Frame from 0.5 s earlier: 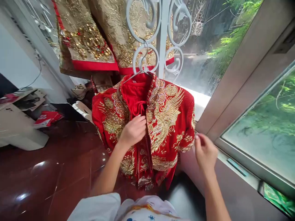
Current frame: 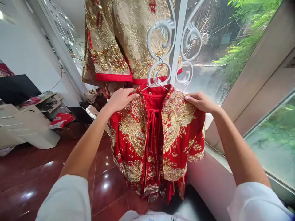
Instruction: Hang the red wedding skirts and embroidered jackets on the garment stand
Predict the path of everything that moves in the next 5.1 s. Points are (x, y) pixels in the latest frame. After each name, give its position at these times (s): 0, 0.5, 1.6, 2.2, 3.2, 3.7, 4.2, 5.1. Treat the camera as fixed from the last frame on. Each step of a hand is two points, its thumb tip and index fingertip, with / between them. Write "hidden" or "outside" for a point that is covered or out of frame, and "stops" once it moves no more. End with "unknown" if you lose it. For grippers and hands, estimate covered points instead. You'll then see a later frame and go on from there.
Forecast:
red jacket with gold embroidery: (156, 134) (155, 133) (156, 132) (156, 126) (158, 125) (158, 125) (158, 126) (158, 127)
left hand: (141, 95)/(136, 97) (144, 96)/(140, 97) (156, 145)/(157, 143) (137, 175)/(139, 175) (152, 187)/(149, 187) (158, 181)/(158, 180) (159, 182)/(158, 176) (159, 185)/(153, 177)
right hand: (183, 100)/(183, 105) (175, 102)/(174, 92) (157, 146)/(154, 138) (179, 178)/(180, 177) (165, 190)/(168, 187) (164, 186)/(167, 179) (164, 186)/(168, 177) (163, 182)/(163, 179)

